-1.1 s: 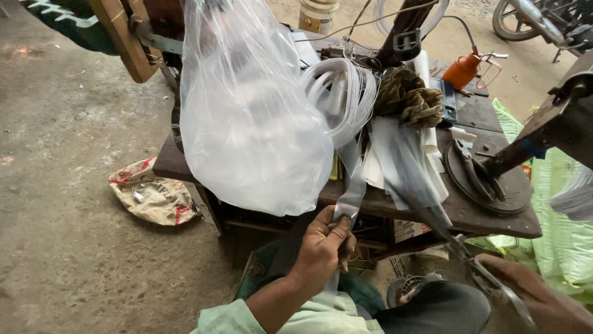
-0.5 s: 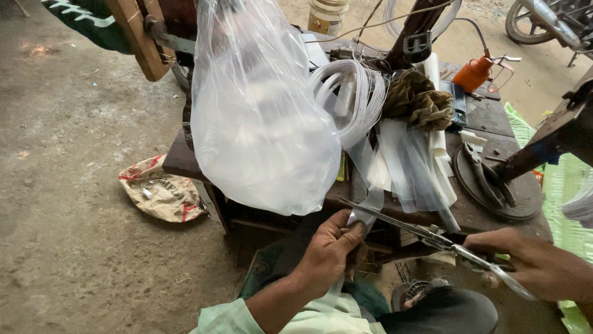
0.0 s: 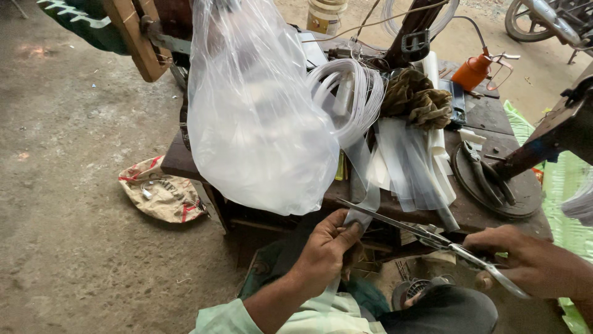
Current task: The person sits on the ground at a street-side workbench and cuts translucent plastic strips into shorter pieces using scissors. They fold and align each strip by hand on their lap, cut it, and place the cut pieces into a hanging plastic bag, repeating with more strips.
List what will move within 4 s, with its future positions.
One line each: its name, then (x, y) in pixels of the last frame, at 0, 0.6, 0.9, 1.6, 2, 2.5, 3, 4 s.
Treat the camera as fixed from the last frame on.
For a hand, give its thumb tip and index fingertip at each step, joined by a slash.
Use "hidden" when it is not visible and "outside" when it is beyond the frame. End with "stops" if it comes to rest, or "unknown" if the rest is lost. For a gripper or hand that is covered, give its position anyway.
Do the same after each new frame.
large metal scissors: (443, 243) (462, 217) (477, 186) (464, 181) stops
translucent plastic strip: (345, 250) (343, 251) (361, 241) (371, 203) (364, 213) (350, 194) (372, 218) (360, 218)
translucent plastic strip: (362, 167) hidden hidden (311, 73) (311, 73) (325, 84) (358, 178) (354, 202)
left hand: (359, 225)/(365, 224) (353, 221)/(352, 228) (368, 207)/(373, 216) (380, 175)/(387, 173) (367, 190)/(373, 196) (354, 171)/(359, 175) (373, 183)/(375, 181) (360, 190)/(363, 189)
right hand: (476, 281)/(463, 245) (476, 253)/(483, 249) (473, 210)/(488, 217) (416, 190)/(411, 191) (370, 83)/(363, 55) (349, 96)/(353, 91) (385, 228)/(372, 223) (370, 249)/(364, 248)

